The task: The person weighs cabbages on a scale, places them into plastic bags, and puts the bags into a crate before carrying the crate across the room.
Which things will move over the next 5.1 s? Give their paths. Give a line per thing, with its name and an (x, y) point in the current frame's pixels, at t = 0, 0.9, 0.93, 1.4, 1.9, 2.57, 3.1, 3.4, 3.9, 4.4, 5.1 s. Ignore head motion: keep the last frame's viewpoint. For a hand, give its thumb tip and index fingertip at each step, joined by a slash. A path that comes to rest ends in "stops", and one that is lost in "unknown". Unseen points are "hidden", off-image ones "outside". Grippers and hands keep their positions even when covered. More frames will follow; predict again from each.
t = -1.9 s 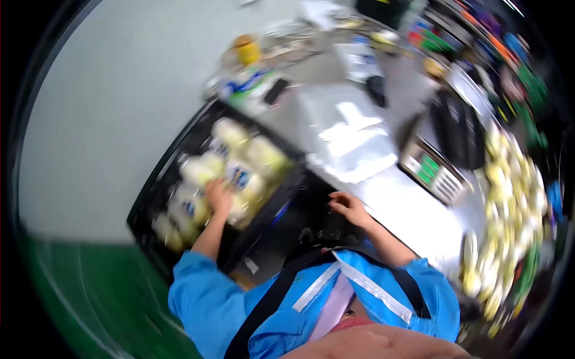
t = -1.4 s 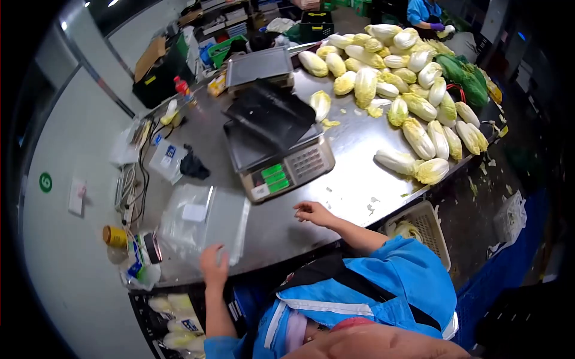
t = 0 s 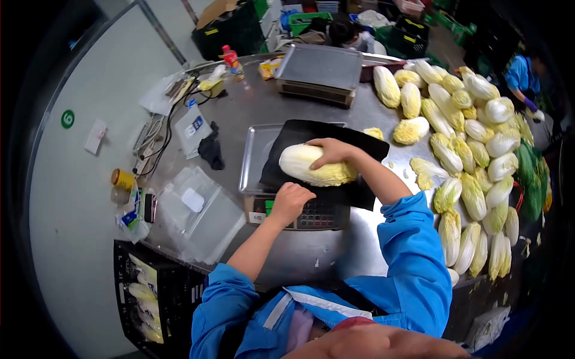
black plastic sheet: (325, 162) (302, 192) (297, 199) (317, 278) (267, 278) (257, 274) (240, 253) (237, 241) (285, 182) stops
napa cabbage: (316, 166) hidden hidden hidden hidden hidden (216, 240) (223, 226) (254, 262) (248, 271) (253, 264)
clear plastic bag: hidden hidden hidden (213, 226) (224, 246) (231, 272) (203, 264) (207, 255) (246, 285) (239, 294) (242, 293)
left hand: (305, 199)/(313, 196) (288, 192)/(302, 190) (288, 198)/(302, 194) (218, 228)/(213, 226) (226, 251)/(229, 250) (229, 294)/(236, 292) (182, 261)/(191, 265) (188, 254)/(194, 256) (241, 319)/(246, 315) (243, 322)/(249, 321) (240, 320)/(238, 313)
right hand: (314, 169)/(308, 146) (290, 191)/(282, 161) (292, 204)/(283, 168) (320, 299)/(336, 271) (266, 311)/(265, 297) (259, 293)/(264, 287) (213, 295)/(207, 281) (218, 302)/(214, 303) (276, 290)/(273, 286) (245, 330)/(245, 327) (287, 314)/(273, 307)

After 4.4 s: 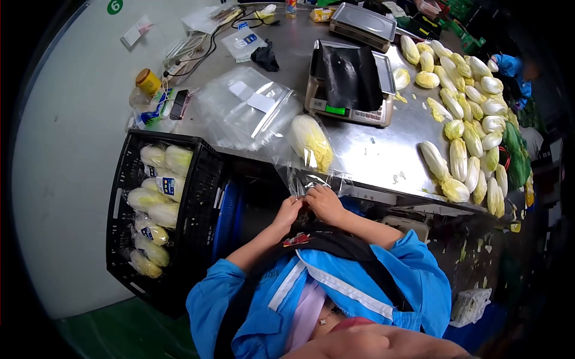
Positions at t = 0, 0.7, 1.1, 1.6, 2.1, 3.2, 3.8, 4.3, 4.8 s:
black plastic sheet: (349, 78) (349, 78) (349, 78) (349, 78) (349, 78) (349, 78) (349, 78) (365, 75) (380, 70)
clear plastic bag: (309, 157) (311, 158) (316, 154) (316, 153) (314, 143) hidden hidden hidden hidden
napa cabbage: (452, 103) (452, 103) (452, 103) (452, 103) (452, 103) (452, 103) (452, 103) (452, 123) (420, 71)
left hand: (302, 201)/(309, 200) (298, 199)/(304, 182) (309, 196)/(315, 183) (292, 164)/(294, 173) (307, 153)/(303, 151) (159, 240)/(149, 233) (172, 133)/(164, 124) (350, 79)/(357, 81) (366, 82)/(372, 81)
right hand: (309, 207)/(309, 202) (351, 187)/(343, 174) (359, 183)/(346, 167) (339, 149)/(343, 162) (328, 166)/(333, 137) (233, 184)/(229, 177) (392, 140)/(404, 136) (445, 113)/(460, 128) (430, 88)/(437, 72)

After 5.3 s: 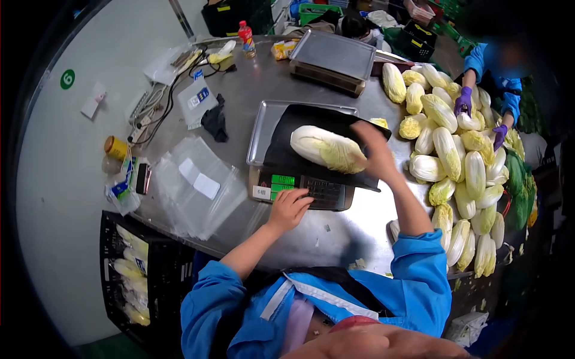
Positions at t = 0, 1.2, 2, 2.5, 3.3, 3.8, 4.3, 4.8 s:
black plastic sheet: (325, 144) (319, 254) (255, 249) (243, 246) (315, 92) (293, 146) stops
napa cabbage: (327, 149) hidden (249, 247) (233, 236) (226, 209) (244, 246) stops
clear plastic bag: hidden (234, 216) (230, 207) (231, 245) (219, 219) (238, 261) (239, 264) (246, 261)
left hand: (308, 206)/(309, 201) (226, 213)/(225, 213) (218, 234)/(229, 233) (213, 271)/(217, 278) (188, 238)/(197, 240) (234, 296)/(239, 296) (220, 289)/(220, 281) (237, 284)/(246, 282)
right hand: (356, 155)/(356, 127) (325, 275)/(344, 253) (246, 240)/(267, 230) (269, 263)/(271, 265) (370, 315)/(363, 326) (234, 305)/(234, 301) (330, 319)/(327, 308) (288, 283)/(273, 276)

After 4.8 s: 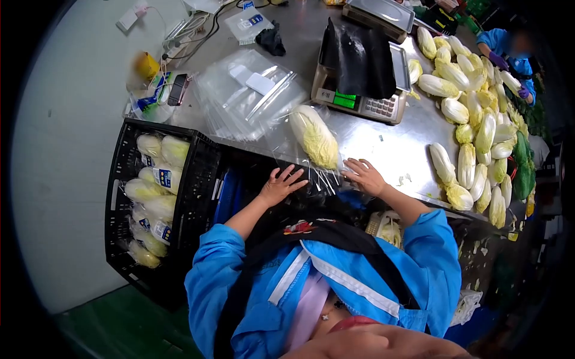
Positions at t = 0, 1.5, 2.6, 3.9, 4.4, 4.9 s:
clear plastic bag: (314, 153) (312, 123) hidden hidden hidden hidden
napa cabbage: hidden hidden hidden (457, 52) (368, 68) (378, 61)
left hand: (294, 187)/(308, 181) (270, 138)/(267, 132) (150, 232)/(146, 230) (385, 57)/(381, 45) (359, 46)/(353, 41) (369, 40)/(374, 25)
right hand: (355, 181)/(344, 168) (317, 135)/(322, 113) (249, 166)/(249, 157) (457, 49)/(467, 45) (395, 81)/(401, 58) (446, 125)/(448, 121)

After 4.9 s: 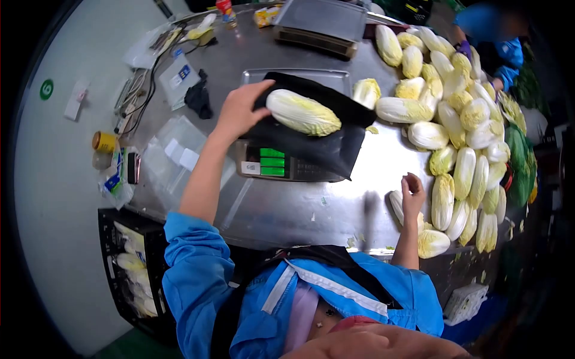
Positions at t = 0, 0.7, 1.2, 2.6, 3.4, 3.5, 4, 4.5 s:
black plastic sheet: (310, 130) (310, 130) (310, 130) (310, 130) (310, 130) (300, 127) (303, 204) (288, 227)
napa cabbage: (303, 112) (294, 125) (290, 121) (293, 128) (293, 128) (293, 132) (310, 219) (281, 246)
napa cabbage: hidden hidden hidden (444, 125) (298, 106) (298, 105) (311, 203) (288, 242)
greenish napa cabbage: (443, 160) (443, 160) (407, 179) (418, 180) stops
left hand: (263, 111)/(266, 86) (288, 141)/(308, 106) (290, 137)/(295, 112) (249, 146)/(250, 137) (267, 152)/(266, 147) (264, 145)/(267, 144) (290, 233)/(291, 223) (208, 197)/(207, 194)
right hand: (403, 181)/(407, 174) (431, 195)/(439, 189) (423, 170)/(443, 164) (441, 133)/(452, 115) (280, 84)/(288, 71) (283, 86)/(292, 76) (299, 240)/(318, 191) (267, 264)/(294, 240)

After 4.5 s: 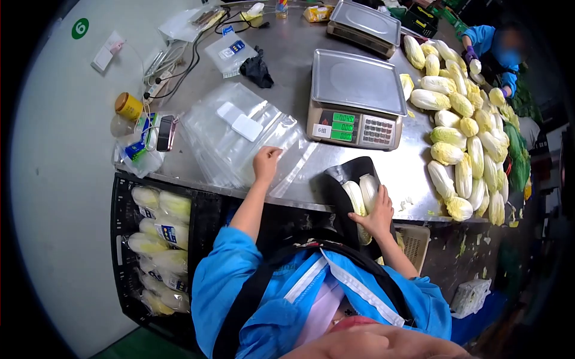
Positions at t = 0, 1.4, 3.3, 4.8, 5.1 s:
black plastic sheet: (349, 193) (315, 195) (405, 45) (332, 63) (332, 63)
napa cabbage: (355, 203) (303, 202) (301, 150) (303, 195) (306, 194)
napa cabbage: (369, 192) (317, 192) (332, 143) (335, 194) (336, 195)
clear plastic bag: (274, 151) (278, 154) (324, 153) (319, 199) (323, 198)
left hand: (282, 153)/(279, 151) (259, 167)/(265, 165) (281, 152)/(295, 162) (286, 212)/(290, 219) (298, 197)/(289, 193)
right hand: (351, 216)/(381, 185) (301, 216)/(328, 184) (530, 124)/(530, 114) (354, 201)/(351, 207) (347, 193)/(352, 182)

